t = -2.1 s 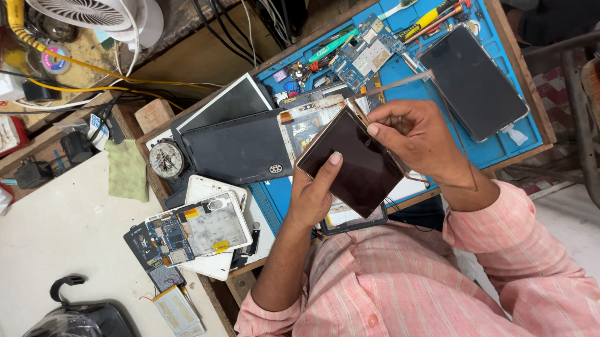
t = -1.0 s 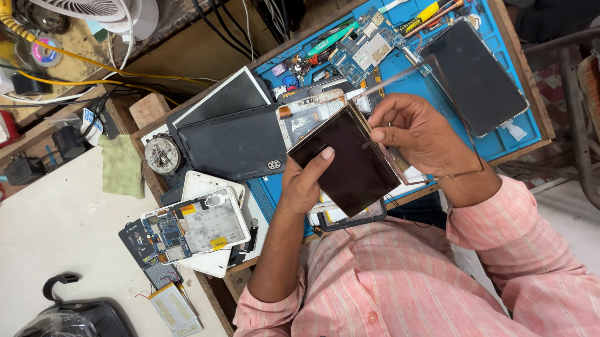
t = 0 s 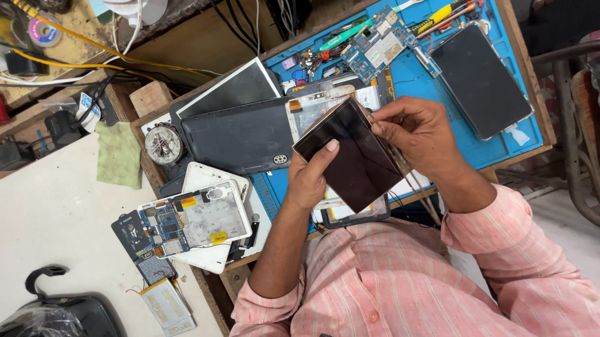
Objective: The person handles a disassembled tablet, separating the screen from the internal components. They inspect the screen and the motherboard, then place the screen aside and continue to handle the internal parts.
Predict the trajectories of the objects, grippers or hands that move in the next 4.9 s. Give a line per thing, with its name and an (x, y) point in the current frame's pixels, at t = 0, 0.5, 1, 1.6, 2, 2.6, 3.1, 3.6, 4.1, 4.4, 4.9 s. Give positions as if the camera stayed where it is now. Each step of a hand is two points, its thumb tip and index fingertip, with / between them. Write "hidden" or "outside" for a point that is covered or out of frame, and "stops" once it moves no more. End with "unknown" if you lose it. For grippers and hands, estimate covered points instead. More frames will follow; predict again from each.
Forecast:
tablet LCD screen with rusty metal back: (349, 154) (341, 158) (334, 155) (328, 140) (326, 140) (326, 142) (327, 143) (323, 141) (323, 146) (316, 150) (321, 151)
left hand: (334, 145)/(339, 121) (329, 148)/(338, 103) (302, 135)/(313, 93) (288, 129)/(286, 88) (287, 131)/(286, 88) (285, 134)/(287, 91) (285, 136)/(286, 92) (281, 133)/(283, 93) (280, 138)/(282, 94) (273, 137)/(279, 92) (280, 139)/(283, 97)
right hand: (372, 127)/(372, 118) (361, 131)/(364, 117) (375, 123)/(364, 113) (395, 143)/(395, 130) (393, 136)/(391, 130) (396, 139)/(393, 134) (396, 139)/(392, 132) (393, 152)/(383, 135) (399, 159)/(385, 143) (382, 163)/(374, 137) (383, 143)/(374, 134)

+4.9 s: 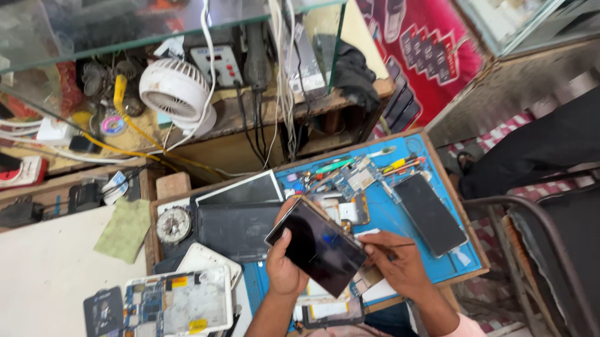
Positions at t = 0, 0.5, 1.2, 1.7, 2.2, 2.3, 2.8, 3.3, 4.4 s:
tablet LCD screen with rusty metal back: (317, 246) (316, 232) (331, 228) (336, 268) (322, 256) (326, 264) (337, 252) (331, 245) (332, 247)
left hand: (288, 230)/(294, 198) (271, 215)/(275, 186) (280, 248)/(292, 200) (309, 255)/(356, 235) (323, 284)/(321, 208) (329, 287)/(318, 206) (343, 277)/(312, 199) (334, 252)/(327, 229) (341, 253)/(332, 233)
right hand: (367, 248)/(361, 239) (369, 258)/(363, 229) (372, 214)/(365, 209) (367, 229)/(359, 223) (345, 311)/(332, 221) (344, 335)/(328, 225) (353, 334)/(355, 209) (376, 248)/(376, 218) (372, 247)/(371, 237)

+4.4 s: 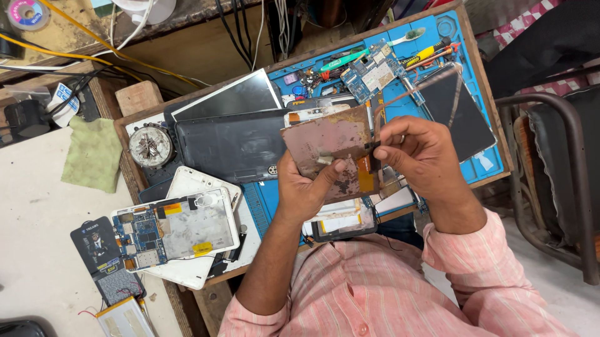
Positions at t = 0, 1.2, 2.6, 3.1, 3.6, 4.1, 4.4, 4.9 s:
tablet LCD screen with rusty metal back: (332, 156) (327, 153) (328, 153) (325, 158) (324, 156) (322, 155) (316, 159) (308, 174)
left hand: (343, 162)/(331, 140) (338, 157)/(325, 134) (337, 157)/(323, 135) (331, 163)/(321, 138) (331, 161)/(318, 134) (330, 158)/(319, 135) (330, 168)/(318, 142) (331, 180)/(283, 152)
right hand: (379, 153)/(378, 142) (376, 142)/(374, 132) (373, 134)/(365, 131) (371, 152)/(360, 141) (368, 146)/(361, 138) (362, 142)/(356, 133) (359, 153)/(360, 136) (354, 157)/(362, 142)

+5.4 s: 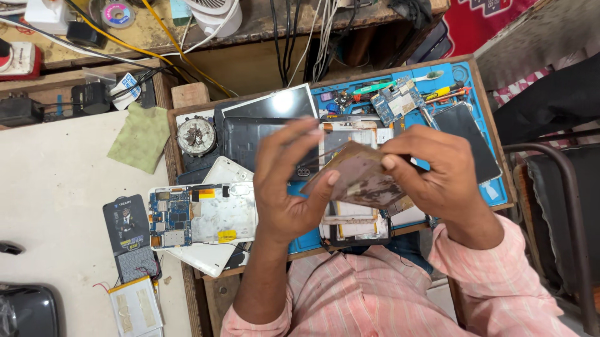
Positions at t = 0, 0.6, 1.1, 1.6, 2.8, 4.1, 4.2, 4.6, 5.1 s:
tablet LCD screen with rusty metal back: (361, 176) (358, 175) (370, 163) (376, 168) (376, 185) (384, 168) (382, 168) (387, 166) (392, 174)
left hand: (336, 170)/(312, 135) (338, 158)/(341, 152) (313, 149)/(311, 142) (318, 166)/(311, 164) (315, 171)/(310, 171) (335, 163)/(332, 159) (333, 162)/(331, 158) (343, 166)/(341, 158) (393, 184)/(395, 166)
right hand: (384, 156)/(386, 151) (373, 164)/(373, 157) (426, 160)/(440, 132) (425, 174)/(434, 160) (440, 203)/(438, 199) (434, 178)/(439, 166) (432, 176)/(437, 164) (434, 171)/(441, 162) (418, 174)/(426, 165)

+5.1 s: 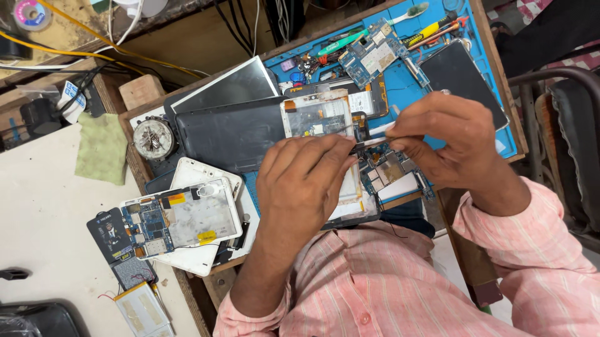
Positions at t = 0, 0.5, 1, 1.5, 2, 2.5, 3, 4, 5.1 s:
tablet LCD screen with rusty metal back: (354, 147) (358, 140) (369, 112) (363, 121) (354, 119) (350, 120) (353, 136) (349, 138) (331, 135)
left hand: (356, 159)/(352, 139) (348, 152)/(342, 142) (334, 136)/(325, 124) (324, 136)/(317, 124) (320, 131)/(313, 116) (317, 132)/(315, 121) (316, 145)/(316, 136) (315, 148)/(314, 137) (378, 167)/(281, 80)
right hand: (386, 140)/(393, 129) (377, 138)/(394, 101) (373, 124)/(377, 95) (370, 127)/(382, 95) (359, 123)/(374, 94) (351, 128)/(369, 105) (413, 122)/(403, 83) (404, 124)/(404, 110) (373, 143)/(374, 117)

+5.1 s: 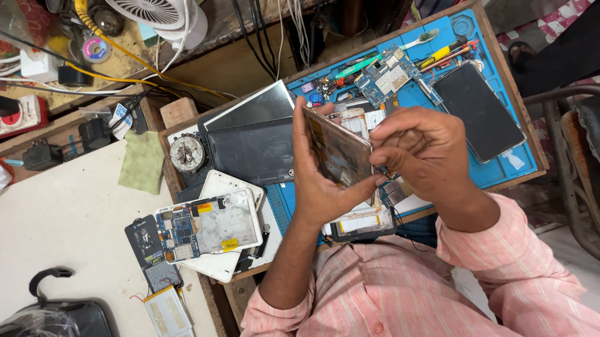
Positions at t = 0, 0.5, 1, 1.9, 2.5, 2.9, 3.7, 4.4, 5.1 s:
tablet LCD screen with rusty metal back: (339, 150) (338, 151) (342, 149) (348, 151) (352, 153) (356, 153) (350, 153) (347, 152) (351, 165)
left hand: (383, 180)/(296, 101) (380, 178)/(296, 104) (387, 183)/(297, 101) (385, 170)/(347, 125) (392, 165)/(367, 138) (385, 161)/(350, 136) (375, 156)/(328, 124) (373, 154)/(313, 116) (368, 174)/(369, 156)
right hand: (377, 157)/(378, 134) (378, 144)/(381, 139) (379, 159)/(382, 139) (380, 152)/(391, 141) (399, 156)/(396, 140) (397, 152)/(398, 141) (394, 154)/(395, 138) (391, 150)/(393, 137) (373, 169)/(388, 160)

